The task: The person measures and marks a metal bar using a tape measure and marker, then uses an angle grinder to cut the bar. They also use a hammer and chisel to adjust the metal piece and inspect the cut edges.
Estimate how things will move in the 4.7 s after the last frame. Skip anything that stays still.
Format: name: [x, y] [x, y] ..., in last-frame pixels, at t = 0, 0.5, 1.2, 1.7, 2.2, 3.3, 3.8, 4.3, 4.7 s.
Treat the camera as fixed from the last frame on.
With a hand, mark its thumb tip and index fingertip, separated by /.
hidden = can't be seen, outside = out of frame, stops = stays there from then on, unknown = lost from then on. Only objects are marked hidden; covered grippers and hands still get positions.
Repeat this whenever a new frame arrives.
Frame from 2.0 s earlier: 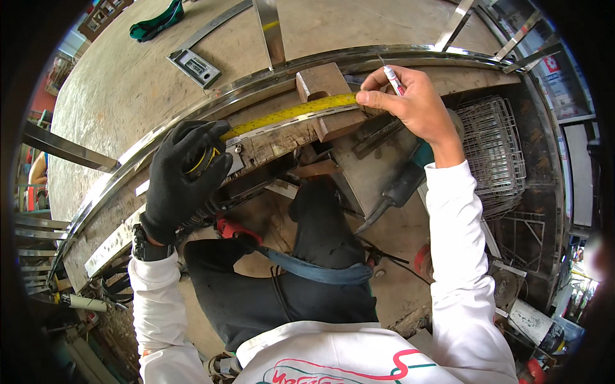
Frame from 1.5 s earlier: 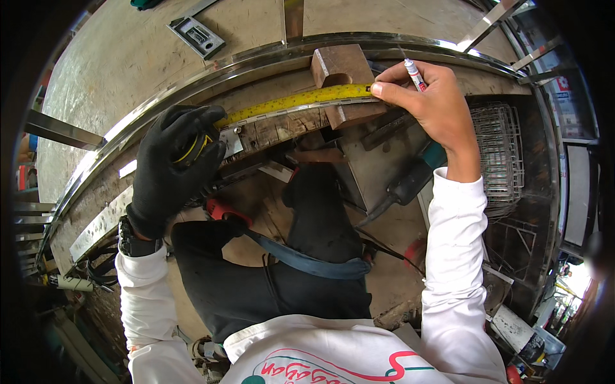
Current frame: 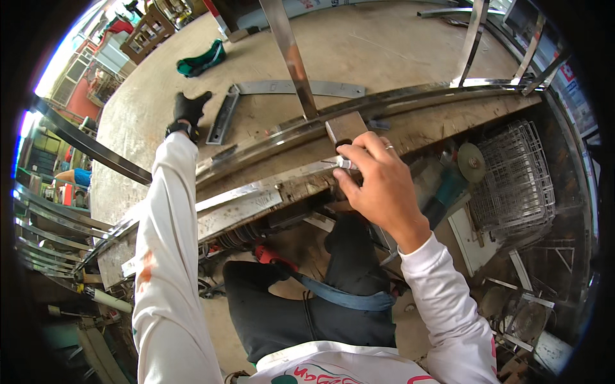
white marker pen: [344, 163] [359, 153] [436, 175] [438, 177] [435, 180] [457, 210] [485, 312] [474, 367] outside
steel try square: [258, 88] [216, 82] [325, 143] [378, 139] [369, 140] [354, 172] [390, 238] [386, 255] [372, 256]
flat metal bar with holes: [279, 180] [258, 188] [304, 174] [330, 169] [345, 165] [402, 196] [447, 307] [434, 363] [417, 381]
left hand: [212, 93]/[209, 97] [201, 100]/[204, 105] [347, 247]/[352, 209] [356, 247]/[380, 214] [360, 203]/[368, 165] [358, 269]/[378, 224] [390, 363]/[412, 333] outside/[406, 374] outside
right hand: [342, 172]/[348, 159] [364, 154]/[370, 138] [413, 154]/[410, 159] [415, 157]/[411, 163] [412, 159]/[409, 163] [420, 188]/[413, 200] [458, 315]/[447, 285] [439, 376]/[435, 339] outside/[419, 357]

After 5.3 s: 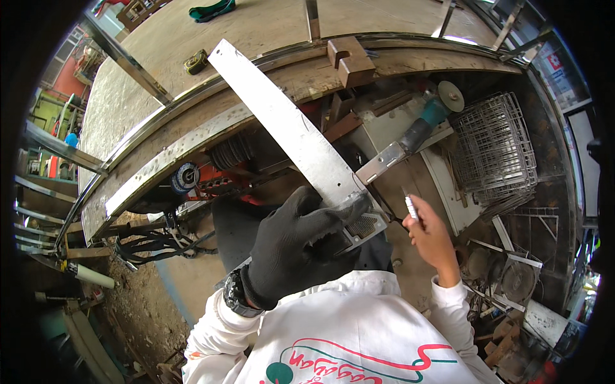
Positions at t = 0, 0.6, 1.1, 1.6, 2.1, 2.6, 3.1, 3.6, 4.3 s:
white marker pen: [411, 208] [428, 225] [399, 216] [430, 218] [410, 226] [408, 227] [417, 191] [410, 101] [419, 61]
steel try square: [300, 144] [287, 145] [292, 144] [290, 144] [294, 139] [295, 140] [308, 141] [300, 84] [228, 32]
flat metal bar with holes: [370, 171] [352, 171] [366, 172] [360, 175] [369, 178] [369, 180] [371, 181] [339, 94] [318, 55]
left hand: [343, 256]/[351, 209] [337, 245]/[343, 202] [335, 252]/[345, 207] [339, 247]/[350, 206] [339, 251]/[353, 211] [339, 252]/[352, 212] [335, 251]/[352, 210] [288, 144]/[291, 96] [224, 73]/[227, 45]
right hand: [409, 214]/[408, 197] [451, 234]/[418, 201] [388, 219]/[388, 195] [434, 212]/[417, 198] [392, 222]/[401, 202] [391, 225]/[396, 208] [409, 182]/[396, 174] [404, 92]/[388, 93] [417, 55]/[413, 63]

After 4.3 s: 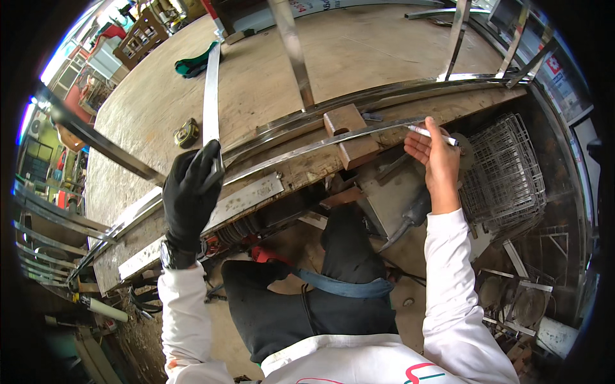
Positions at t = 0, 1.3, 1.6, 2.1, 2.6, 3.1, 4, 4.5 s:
white marker pen: [432, 135] [384, 106] [377, 106] [420, 78] [402, 70] [382, 62] stops
steel try square: [211, 120] [236, 109] stops
flat metal bar with holes: [317, 145] [337, 139] stops
teal angle grinder: [423, 202] [423, 202] [423, 202] [423, 202] [423, 202] [439, 174] [526, 300] [477, 262]
left hand: [216, 170]/[212, 141] [224, 141]/[227, 121] [216, 124]/[216, 114] [266, 145]/[267, 130] [282, 167]/[285, 149] [318, 145]/[313, 127] [469, 349]/[482, 338] [453, 315]/[455, 295]
right hand: [429, 119]/[423, 125] [375, 106]/[374, 105] [380, 98]/[377, 106] [430, 65]/[423, 79] [484, 122]/[466, 124] [421, 169]/[442, 179] [560, 282]/[527, 246] [507, 243]/[472, 239]

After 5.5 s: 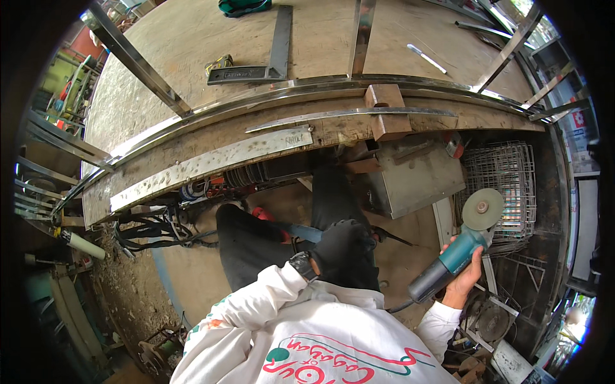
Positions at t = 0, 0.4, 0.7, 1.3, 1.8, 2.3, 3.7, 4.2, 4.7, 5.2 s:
teal angle grinder: [461, 252] [475, 282] [480, 295] [475, 290] hidden hidden [489, 276] [498, 291] [470, 305] [478, 266]
welding electrode holder with blue-sleeved cable: [357, 232] [387, 206] [450, 150] [389, 171] [372, 190] [345, 195] [371, 176] [417, 170] [429, 153] [452, 149]
left hand: [365, 246]/[365, 234] [372, 205]/[376, 197] [457, 161]/[453, 155] [452, 171]/[453, 155] [185, 229]/[183, 226] [161, 242]/[157, 249] [227, 264]/[226, 261] [238, 198]/[232, 183] [391, 146]/[389, 141] [420, 173]/[423, 146]
right hand: [485, 248]/[464, 235] [496, 281]/[478, 263] [499, 298]/[485, 277] [493, 289]/[477, 275] [474, 224]/[456, 216] [420, 190]/[412, 187] [523, 258]/[523, 246] [504, 274]/[508, 275] [474, 295]/[476, 296] [489, 265]/[483, 254]

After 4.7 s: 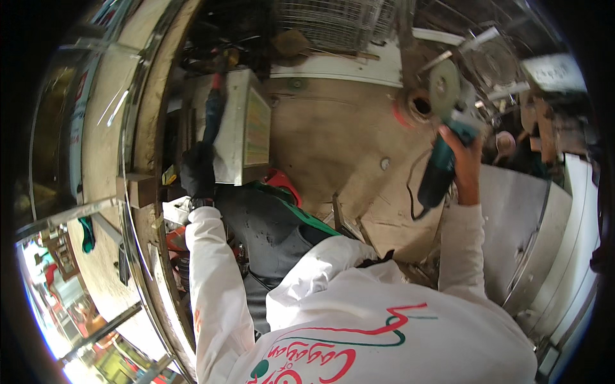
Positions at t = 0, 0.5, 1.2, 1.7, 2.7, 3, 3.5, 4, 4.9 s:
flat metal bar with holes: [130, 221] [130, 221] [130, 221] [135, 190] [140, 223] stops
teal angle grinder: [448, 144] [373, 128] [161, 80] [176, 87] [159, 134] [170, 137] [169, 142] [171, 143] [174, 144]
welding electrode holder with blue-sleeved cable: [213, 115] [197, 119] [119, 219] stops
left hand: [206, 146]/[203, 145] [222, 143]/[195, 131] [200, 142]/[201, 113] [147, 197]/[148, 197] [146, 180]/[151, 185] [145, 176]/[149, 181] [148, 178]/[156, 185] stops
right hand: [440, 128]/[447, 120] [376, 104]/[369, 93] [144, 49]/[166, 76] [150, 100]/[177, 72] [149, 158]/[152, 113] [160, 159]/[161, 118] [159, 163]/[162, 120] stops

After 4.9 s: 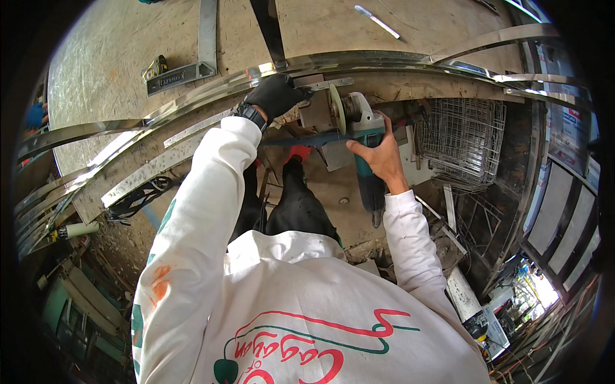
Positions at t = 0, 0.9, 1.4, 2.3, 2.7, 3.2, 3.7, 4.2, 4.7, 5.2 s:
flat metal bar with holes: [261, 102] [261, 99] [257, 98] [238, 107] [241, 107] [239, 108] [240, 103] [233, 104] [252, 104] [250, 113]
teal angle grinder: [366, 146] [368, 135] [368, 130] [369, 126] [368, 129] [366, 130] [363, 123] [358, 130] [376, 163] [352, 123]
left hand: [310, 92]/[292, 90] [307, 88]/[301, 80] [311, 89]/[297, 86] [313, 90]/[295, 90] [314, 90]/[293, 90] [313, 90]/[293, 88] [310, 89]/[293, 83] [304, 88]/[299, 77] [288, 100]/[285, 87] [291, 107]/[289, 96]
right hand: [350, 143]/[375, 113] [348, 132]/[371, 105] [349, 128]/[370, 103] [351, 125]/[372, 99] [352, 130]/[374, 101] [350, 130]/[373, 101] [347, 126]/[370, 96] [344, 132]/[368, 104] [361, 160]/[388, 137] [347, 141]/[380, 107]

